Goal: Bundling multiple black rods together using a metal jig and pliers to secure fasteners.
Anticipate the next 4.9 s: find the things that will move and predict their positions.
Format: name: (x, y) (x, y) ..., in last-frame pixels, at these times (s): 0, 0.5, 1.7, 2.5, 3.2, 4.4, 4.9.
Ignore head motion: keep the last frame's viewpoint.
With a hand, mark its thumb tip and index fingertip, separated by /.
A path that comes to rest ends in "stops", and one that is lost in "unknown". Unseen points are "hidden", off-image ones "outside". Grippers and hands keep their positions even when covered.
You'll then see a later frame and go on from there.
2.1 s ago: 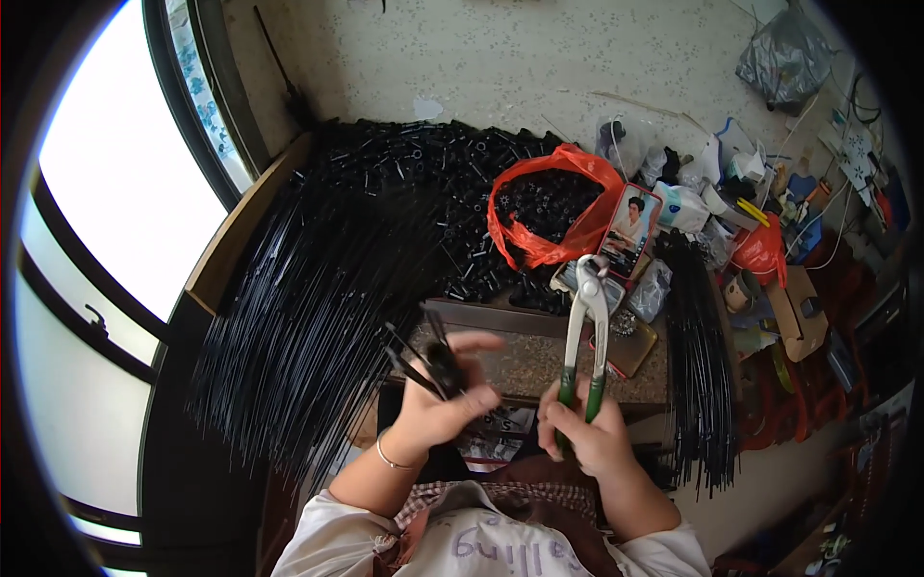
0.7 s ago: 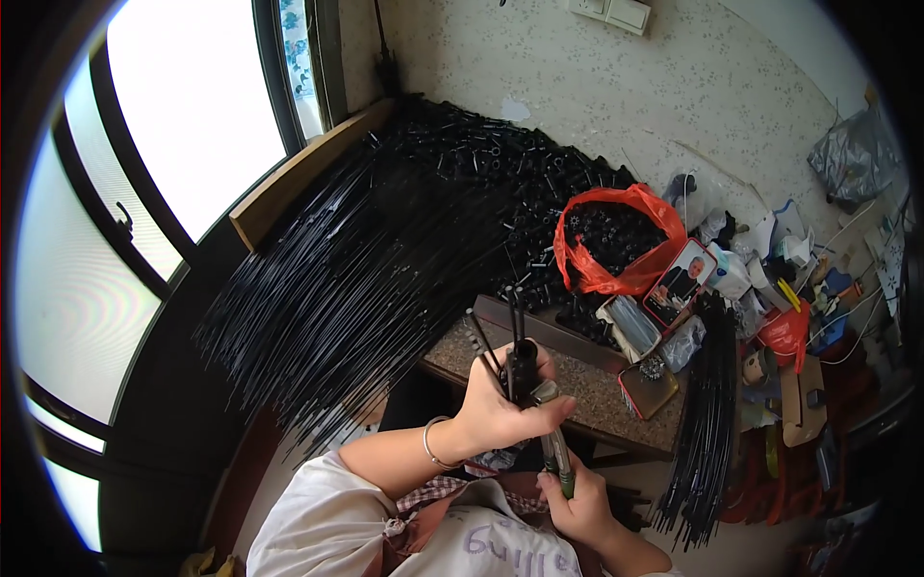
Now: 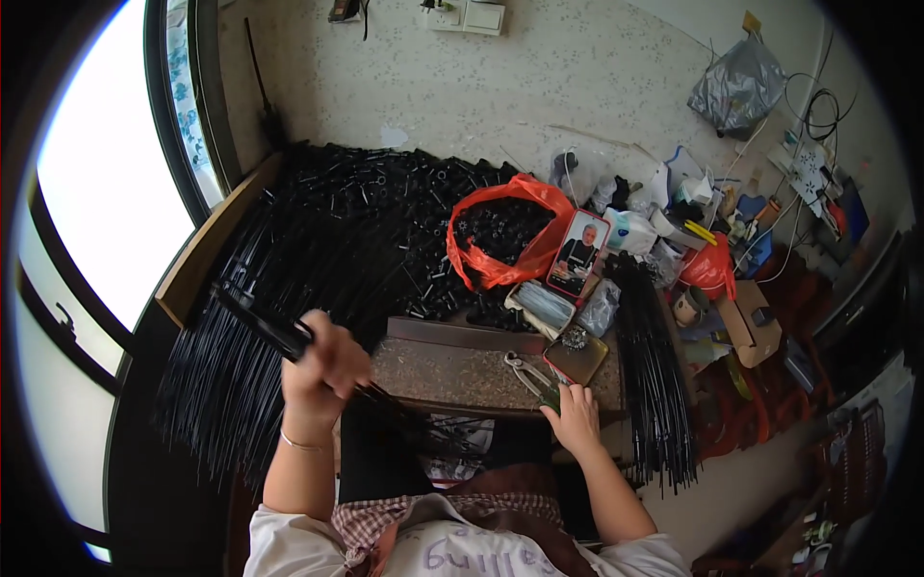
green-handled pliers: (537, 381) (536, 362) stops
bundle of black rods: (329, 364) (557, 420) (538, 317) (502, 374) (480, 405) (460, 401) (475, 393)
black plastic hub fastener: hidden hidden hidden (521, 343) (490, 365) (497, 360) (489, 370)
thin metal tie wire: hidden hidden hidden (538, 343) (506, 370) hidden hidden
left hand: (320, 373)/(331, 378) (436, 433)/(461, 434) (503, 225)/(500, 217) (517, 355)/(524, 340) (488, 375)/(493, 365) (488, 377)/(488, 368) (502, 389)/(493, 371)
right hand: (552, 424)/(572, 401) (729, 399)/(698, 366) (587, 281)/(582, 277) (547, 371)/(545, 355) (513, 392)/(510, 381) (513, 378)/(512, 356) (510, 388)/(512, 381)

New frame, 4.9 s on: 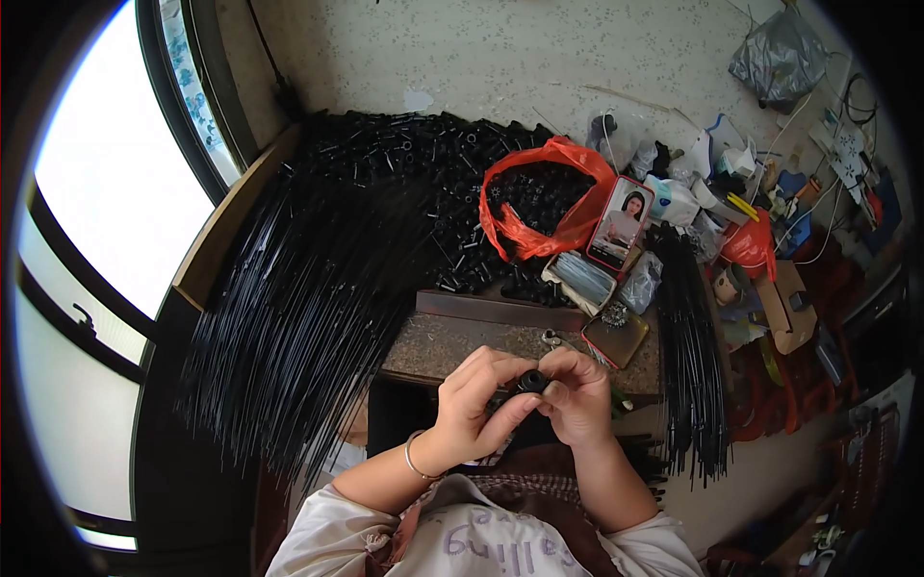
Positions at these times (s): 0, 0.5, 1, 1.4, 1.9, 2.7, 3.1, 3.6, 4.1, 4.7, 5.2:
green-handled pliers: (586, 369) (586, 369) (586, 369) (582, 373) (550, 422) (492, 445) (513, 438) (506, 426) (515, 426) (632, 288) (620, 289)
bundle of black rods: (514, 408) (503, 440) (522, 393) (519, 407) (431, 416) (395, 419) (403, 425) (413, 406) (459, 388) (547, 343) (549, 340)
black plastic hub fastener: (531, 382) (512, 404) (515, 372) (517, 383) (475, 390) (397, 398) (405, 406) (413, 386) (459, 371) (546, 334) (547, 332)
thin metal tie wire: hidden (537, 421) (539, 400) (502, 398) (457, 395) hidden hidden hidden hidden hidden hidden
left hand: (546, 407)/(537, 383) (504, 417)/(537, 422) (527, 407)/(531, 390) (571, 412)/(570, 397) (440, 369)/(480, 331) (441, 406)/(467, 364) (482, 472)/(460, 366) (490, 455)/(473, 348) (522, 407)/(513, 365) (601, 368)/(580, 313) (604, 366)/(590, 316)
right hand: (555, 404)/(557, 394) (526, 436)/(559, 390) (559, 414)/(575, 405) (603, 430)/(602, 408) (593, 469)/(604, 461) (533, 505)/(528, 482) (573, 464)/(566, 432) (564, 437)/(580, 417) (537, 481)/(521, 442) (641, 325)/(648, 313) (645, 324)/(647, 312)

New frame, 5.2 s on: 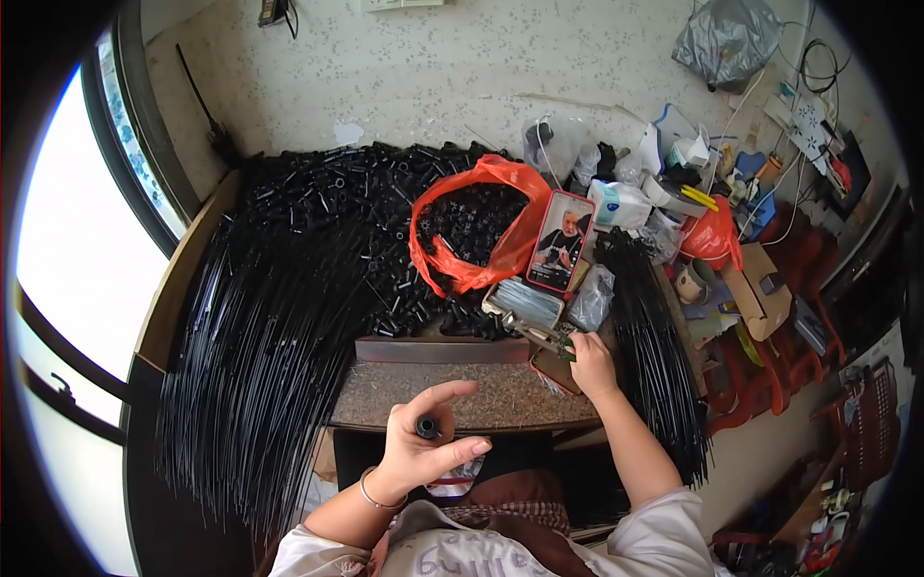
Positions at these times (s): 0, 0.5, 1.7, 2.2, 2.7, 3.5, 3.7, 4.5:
green-handled pliers: (546, 335) (573, 381) (532, 370) (484, 491) (469, 479) (467, 459) (478, 396) (506, 379)
bundle of black rods: (430, 434) (430, 489) (380, 509) (339, 494) (319, 494) (296, 495) (312, 521) (577, 280)
black plastic hub fastener: (427, 426) (433, 477) (380, 501) (337, 483) (316, 483) (291, 483) (307, 511) (433, 105)
left hand: (496, 457)/(480, 401) (494, 516)/(469, 439) (435, 534)/(423, 451) (396, 530)/(387, 479) (367, 512)/(356, 481) (354, 521)/(339, 467) (361, 534)/(368, 497) (399, 426)/(373, 324)
right hand: (580, 367)/(581, 355) (469, 496)/(487, 473) (454, 509)/(461, 479) (456, 573)/(431, 539) (431, 556)/(416, 519) (435, 546)/(424, 511) (480, 475)/(505, 444) (648, 421)/(663, 377)

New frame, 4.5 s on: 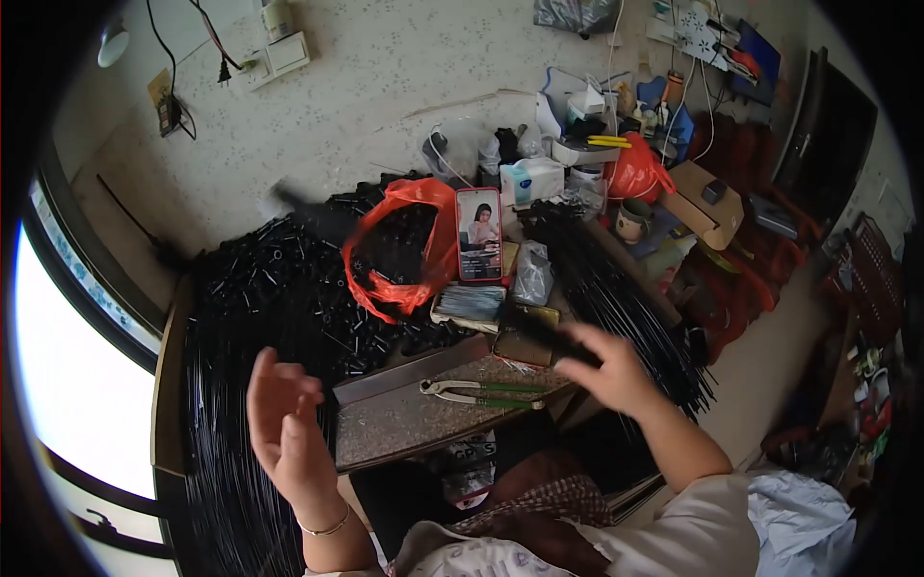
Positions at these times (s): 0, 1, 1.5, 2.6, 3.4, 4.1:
tan and green bear mug: (632, 222) (633, 214) (626, 192) outside outside hidden
left hand: (303, 433)/(284, 373) (429, 361)/(421, 358) (412, 378)/(402, 375) (404, 453)/(392, 452) unknown
right hand: (572, 386)/(572, 341) (641, 194)/(649, 207) (646, 181)/(653, 187) unknown

